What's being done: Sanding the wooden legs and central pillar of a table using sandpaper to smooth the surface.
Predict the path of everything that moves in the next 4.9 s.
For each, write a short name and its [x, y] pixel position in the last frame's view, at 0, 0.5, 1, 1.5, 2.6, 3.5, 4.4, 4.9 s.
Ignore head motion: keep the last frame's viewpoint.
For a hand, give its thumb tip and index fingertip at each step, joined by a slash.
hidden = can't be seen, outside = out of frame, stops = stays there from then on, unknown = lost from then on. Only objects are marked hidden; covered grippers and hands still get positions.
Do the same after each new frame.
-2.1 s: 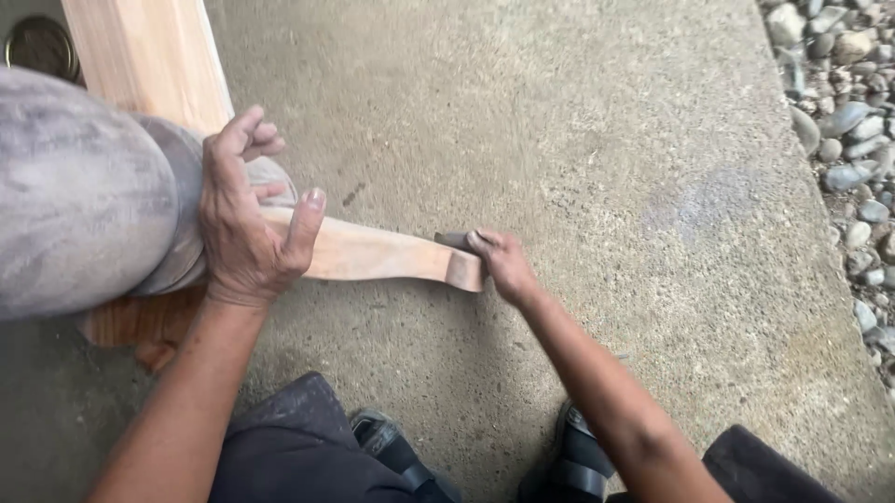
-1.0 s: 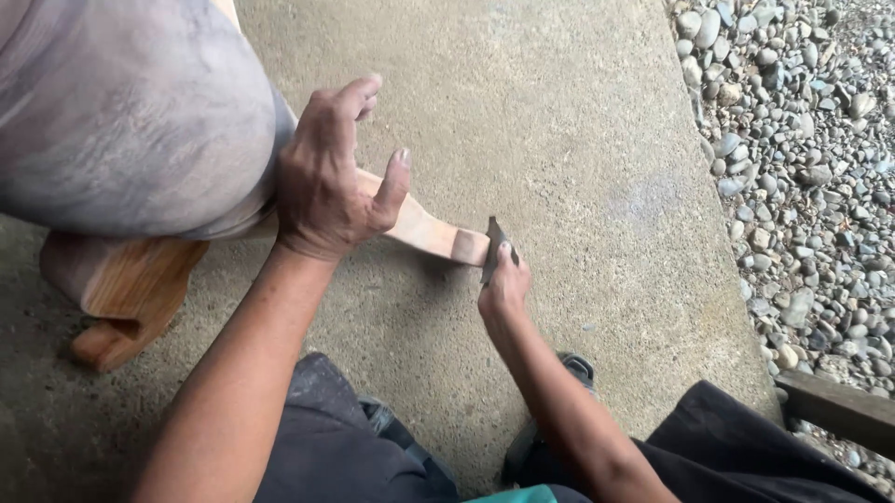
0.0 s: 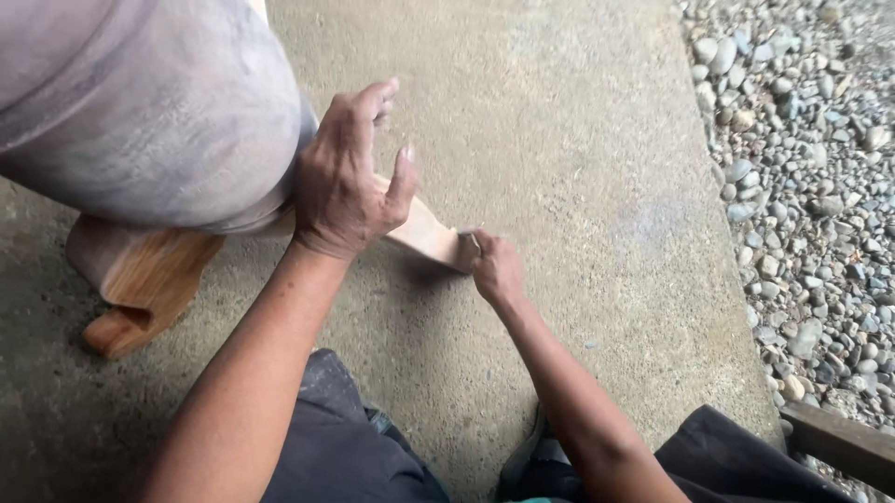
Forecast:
folded gray sandpaper: [471, 243] [474, 242] [472, 234] [448, 223] [472, 252] [460, 233] [438, 222] [473, 224]
left hand: [403, 144]/[390, 86] [399, 143]/[387, 91] [399, 137]/[389, 88] [398, 135]/[396, 87] [409, 142]/[385, 99] [396, 166]/[353, 114] stops
right hand: [481, 244]/[468, 235] [478, 271]/[463, 243] [476, 256]/[464, 237] [450, 229]/[445, 213] [488, 253]/[462, 233] [481, 257]/[458, 237] [455, 249]/[435, 232] [486, 229]/[468, 229]

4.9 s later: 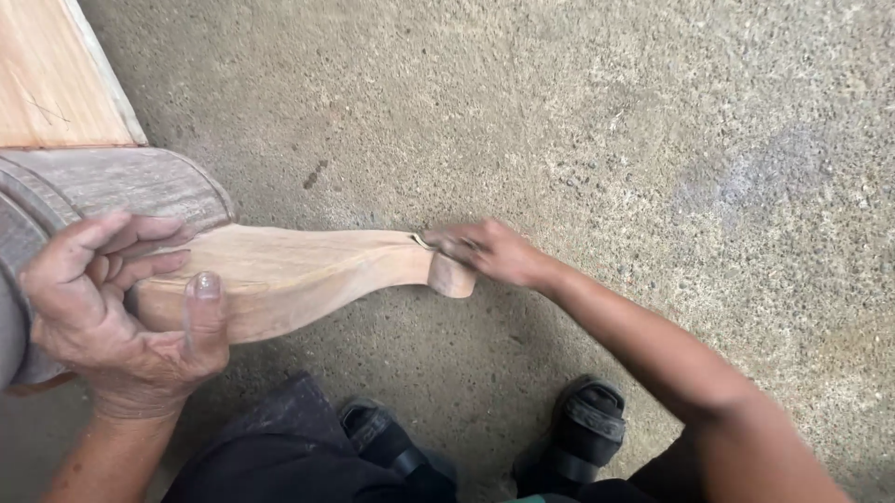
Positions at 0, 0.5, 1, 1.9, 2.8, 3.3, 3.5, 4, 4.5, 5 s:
folded gray sandpaper: [434, 242] [411, 240] [420, 232] [483, 267] [462, 255] [467, 247] [474, 247] [464, 249] [454, 263] [443, 249]
left hand: [215, 273]/[114, 233] [205, 279]/[117, 246] [206, 281]/[111, 243] [166, 269]/[114, 232] [166, 283]/[100, 255] [151, 295]/[75, 267] [151, 291]/[79, 260] [143, 293]/[58, 266] [159, 276]/[93, 250] [163, 261]/[106, 237]
right hand: [449, 250]/[431, 246] [427, 248]/[404, 242] [433, 240]/[413, 239] [490, 272]/[480, 261] [471, 259]/[467, 260] [471, 258]/[470, 254] [475, 257]/[471, 257] [476, 252]/[473, 246] [457, 280]/[451, 257] [453, 295]/[430, 261]

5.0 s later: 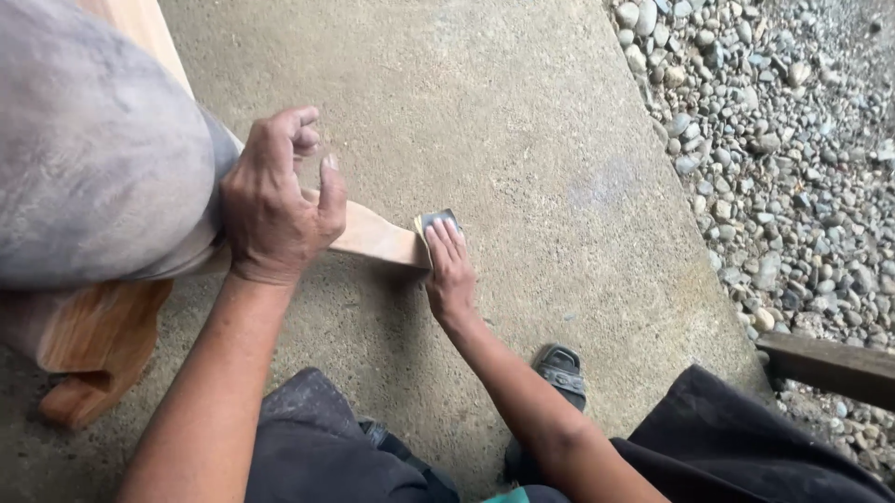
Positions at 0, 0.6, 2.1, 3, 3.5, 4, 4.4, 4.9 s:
folded gray sandpaper: [438, 229] [463, 269] [391, 231] [349, 217] [410, 253] [411, 252] [405, 224] [413, 237]
left hand: [321, 156]/[311, 120] [317, 158]/[307, 126] [312, 157]/[290, 118] [305, 169]/[268, 113] [324, 161]/[285, 113] [334, 170]/[298, 122] [334, 165]/[296, 120] [327, 167]/[291, 115]
right hand: [447, 268]/[430, 239] [467, 260]/[456, 256] [395, 252]/[386, 219] [353, 246]/[333, 224] [417, 276]/[401, 257] [414, 277]/[398, 248] [410, 260]/[402, 234] [420, 268]/[406, 235]

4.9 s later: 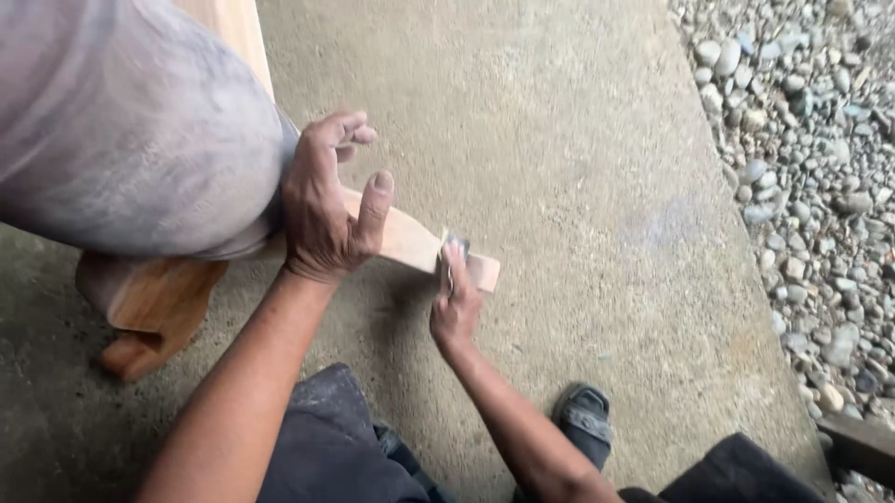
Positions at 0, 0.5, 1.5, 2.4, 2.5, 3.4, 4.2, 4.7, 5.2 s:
folded gray sandpaper: [454, 251] [455, 274] [423, 247] [488, 270] [475, 272] [485, 257] [490, 279] [496, 294] [423, 220]
left hand: [385, 175]/[359, 123] [387, 176]/[364, 123] [382, 177]/[358, 130] [384, 183]/[367, 136] [386, 175]/[366, 130] [379, 165]/[356, 132] [384, 162]/[362, 131] [384, 157]/[365, 129] [376, 159]/[361, 126]
right hand: [456, 284]/[448, 249] [449, 270]/[448, 243] [423, 273]/[430, 246] [477, 309]/[474, 283] [475, 293]/[468, 263] [492, 291]/[473, 265] [495, 306]/[483, 277] [507, 276]/[500, 263] [415, 216]/[405, 219]

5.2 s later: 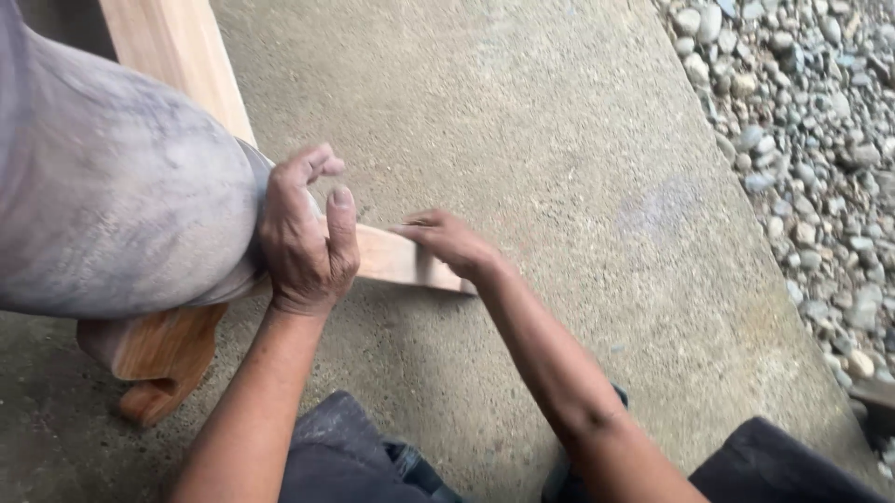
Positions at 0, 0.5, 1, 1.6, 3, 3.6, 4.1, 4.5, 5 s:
folded gray sandpaper: [407, 229] [373, 217] [370, 202] [437, 242] [370, 282] [305, 236] [303, 261] [275, 426] [139, 454]
left hand: [336, 183]/[319, 151] [343, 185]/[320, 155] [339, 182]/[323, 153] [236, 353]/[238, 333] [92, 272]/[114, 273] [78, 267]/[96, 284] [26, 305]/[77, 293] [210, 472]/[210, 411] [176, 457]/[160, 457]
right hand: [398, 227]/[390, 230] [375, 233]/[366, 237] [360, 218]/[351, 231] [417, 247]/[386, 236] [399, 294]/[368, 275] [307, 247]/[291, 217] [323, 292]/[295, 261] [268, 404]/[282, 390] [330, 227]/[302, 224]

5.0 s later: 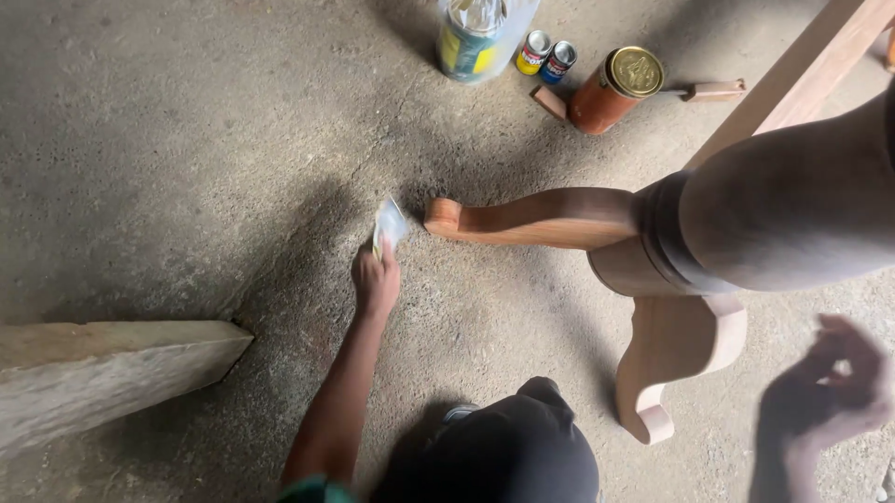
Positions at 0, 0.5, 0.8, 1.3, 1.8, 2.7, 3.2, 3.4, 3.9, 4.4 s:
folded gray sandpaper: [387, 228] [425, 203] [416, 209] [415, 220] [416, 211] [445, 214] [454, 202] [453, 220] [453, 215] [444, 229]
left hand: [394, 255]/[387, 243] [420, 212]/[421, 218] [415, 219]/[416, 235] [413, 229]/[410, 221] [415, 233]/[410, 214] [441, 234]/[442, 207] [450, 228]/[453, 192] [446, 244]/[460, 207] [446, 236]/[460, 205] [439, 253]/[453, 224]
right hand: [831, 348]/[813, 327] [748, 289]/[728, 308] [747, 296]/[724, 313] [748, 291]/[732, 288] [748, 292]/[732, 291] [747, 286]/[730, 294] [751, 296]/[728, 294] [762, 305]/[726, 301] [747, 311]/[709, 312] [747, 312]/[713, 321]

